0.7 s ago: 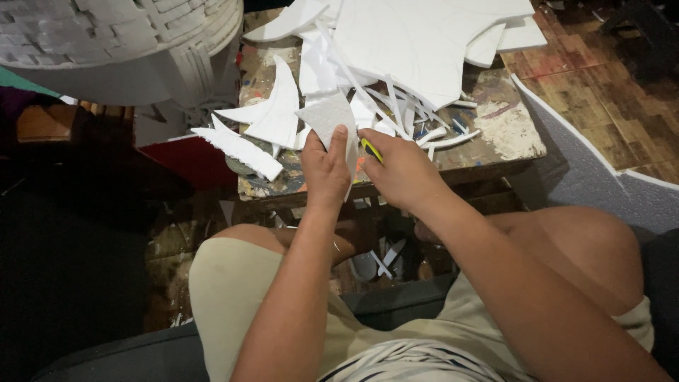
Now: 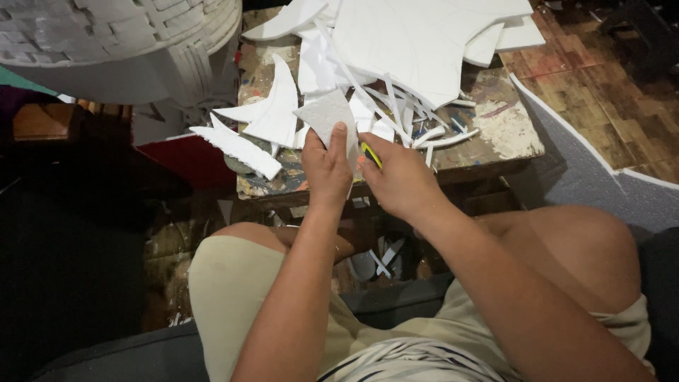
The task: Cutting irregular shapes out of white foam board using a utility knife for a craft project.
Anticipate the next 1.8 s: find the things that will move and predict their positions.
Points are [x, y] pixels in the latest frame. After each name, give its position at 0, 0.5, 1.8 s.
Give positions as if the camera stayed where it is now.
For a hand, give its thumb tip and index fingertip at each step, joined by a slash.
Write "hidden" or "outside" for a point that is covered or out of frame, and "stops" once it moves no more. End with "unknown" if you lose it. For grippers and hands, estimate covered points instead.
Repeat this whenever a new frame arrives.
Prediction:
pointed white foam piece: [329, 115] [329, 114] [316, 107]
yellow and black utility knife: [371, 156] [371, 162] [365, 185]
left hand: [337, 121]/[337, 128] [337, 118]/[336, 126] [328, 109]/[326, 114]
right hand: [367, 162]/[361, 136] [364, 170]/[362, 144] [370, 198]/[364, 178]

